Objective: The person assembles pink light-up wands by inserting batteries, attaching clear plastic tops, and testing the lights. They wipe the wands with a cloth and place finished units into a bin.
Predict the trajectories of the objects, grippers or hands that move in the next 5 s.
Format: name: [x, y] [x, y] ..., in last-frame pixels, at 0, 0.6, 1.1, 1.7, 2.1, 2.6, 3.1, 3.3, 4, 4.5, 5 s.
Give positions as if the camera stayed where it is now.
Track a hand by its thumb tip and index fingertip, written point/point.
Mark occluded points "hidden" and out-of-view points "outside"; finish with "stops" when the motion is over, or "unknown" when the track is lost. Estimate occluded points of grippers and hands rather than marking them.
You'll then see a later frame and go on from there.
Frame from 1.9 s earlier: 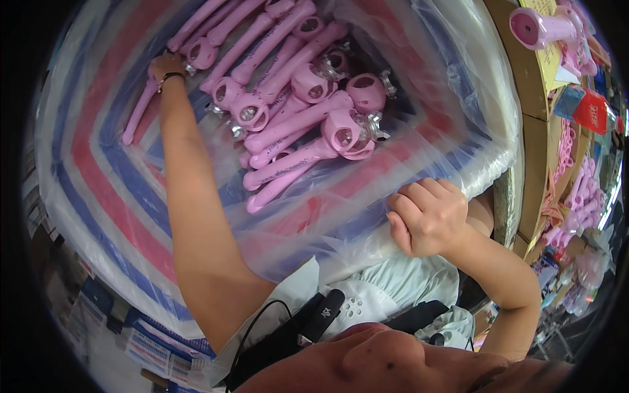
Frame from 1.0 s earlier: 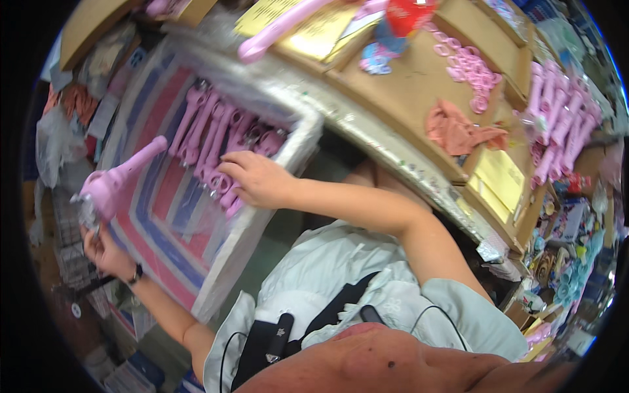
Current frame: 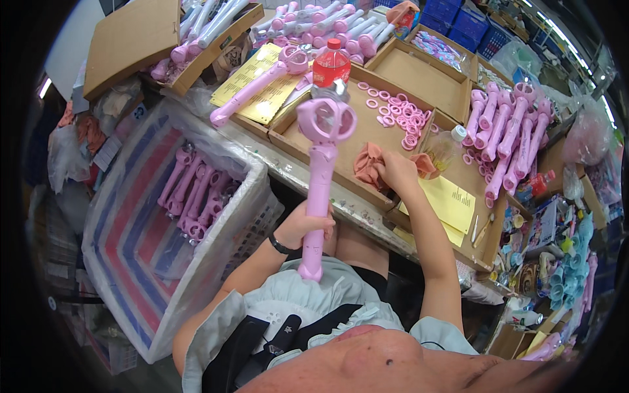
pink wand with silver crown: [321, 172] [352, 173] [371, 173] [378, 186] [381, 185] [332, 152] [294, 179] [293, 173] [299, 183] [330, 196] [344, 195]
salmon-colored cloth: [378, 165] [372, 154] [348, 180] [362, 183] [375, 173] [335, 231] [330, 256] [330, 245] [345, 246] [377, 212] [396, 177]
left hand: [331, 223]/[330, 212] [355, 227]/[350, 211] [353, 225]/[341, 202] [361, 236]/[353, 207] [299, 227]/[310, 209] [290, 187]/[303, 165] [266, 167]/[307, 166] [270, 164]/[302, 164] [267, 172]/[311, 162] [325, 188]/[338, 191] [346, 221]/[328, 184]
right hand: [376, 161]/[383, 156] [348, 160]/[384, 146] [351, 182]/[353, 180] [379, 177]/[365, 159] [387, 160]/[374, 167] [306, 235]/[320, 211] [340, 254]/[308, 242] [307, 256]/[321, 226] [340, 250]/[330, 238] [349, 210]/[355, 206] [373, 170]/[361, 174]

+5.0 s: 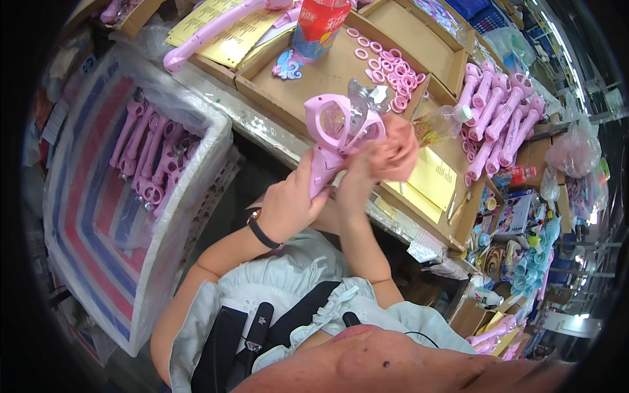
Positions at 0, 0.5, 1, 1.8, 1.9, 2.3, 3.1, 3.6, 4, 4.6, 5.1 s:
pink wand with silver crown: [326, 162] [319, 173] [323, 174] [319, 188] [321, 187] [310, 174] [301, 175] [300, 190] [305, 196] [301, 176] [284, 189]
salmon-colored cloth: [391, 149] [379, 130] [400, 125] [380, 145] [387, 152] [356, 167] [341, 166] [382, 157] [372, 168] [351, 169] [363, 101]
left hand: [326, 192]/[308, 148] [324, 201]/[307, 155] [326, 191]/[333, 174] [306, 159]/[341, 171] [313, 169]/[336, 160] [329, 181]/[300, 124] [318, 184]/[310, 138] [308, 204]/[313, 157] [284, 182]/[328, 199] [303, 151]/[316, 143] [271, 226]/[280, 144]
right hand: [366, 138]/[349, 138] [370, 107]/[365, 100] [398, 120]/[383, 106] [391, 130]/[375, 119] [399, 136]/[386, 120] [345, 151]/[373, 134] [353, 161]/[353, 151] [385, 169]/[368, 157] [373, 159]/[352, 139] [329, 157]/[318, 161] [371, 112]/[391, 88]

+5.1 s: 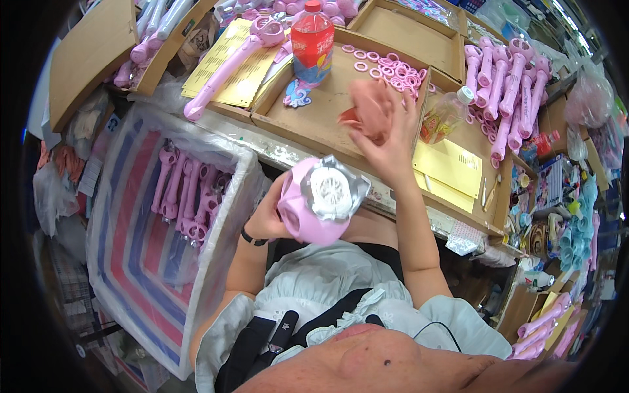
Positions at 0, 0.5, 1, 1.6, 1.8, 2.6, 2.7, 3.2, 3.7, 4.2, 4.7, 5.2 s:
pink wand with silver crown: [310, 204] [320, 230] [317, 225] [287, 157] [301, 165] [305, 172] [306, 172] [310, 179] [316, 180] [313, 176] [312, 165] [272, 165]
salmon-colored cloth: [369, 110] [358, 124] stops
left hand: [303, 239]/[300, 165] [313, 237]/[335, 196] [325, 212]/[336, 194] [278, 162]/[291, 142] [306, 170]/[303, 151] [313, 179]/[309, 156] [317, 180]/[311, 157] [275, 141]/[264, 125] [260, 150]/[257, 122] [291, 144]/[263, 133] [275, 147]/[246, 134] [230, 137]/[256, 132]
right hand: [372, 119]/[383, 92] [378, 190]/[334, 193] [375, 189]/[343, 190] [319, 241]/[325, 213] [325, 245]/[333, 218] [329, 255]/[336, 228] [328, 256]/[335, 228] [346, 272]/[333, 250] [363, 269]/[334, 249] [347, 243]/[350, 211] [339, 243]/[344, 208] [339, 247]/[354, 208]

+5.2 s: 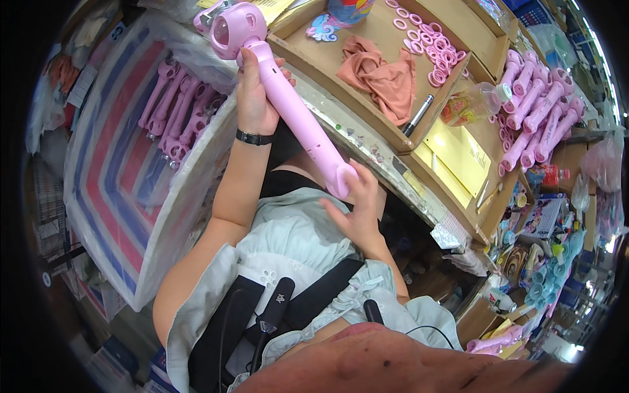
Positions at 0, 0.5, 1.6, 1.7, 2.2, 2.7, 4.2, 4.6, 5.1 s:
pink wand with silver crown: [275, 93] [269, 94] [302, 102] [300, 101] [299, 102] hidden [301, 104] [299, 104] [253, 129]
small clear sticker: hidden hidden hidden hidden hidden hidden [468, 152] [470, 155] [432, 156]
left hand: [238, 52]/[268, 54] [232, 66]/[270, 61] [283, 85]/[312, 88] stops
right hand: [324, 202]/[353, 163] [355, 186]/[348, 170] [471, 152]/[476, 145] [471, 151]/[476, 144] [473, 154]/[476, 146] [472, 154]/[475, 146] [474, 150]/[475, 143] [475, 160]/[478, 156] [510, 156]/[511, 151]

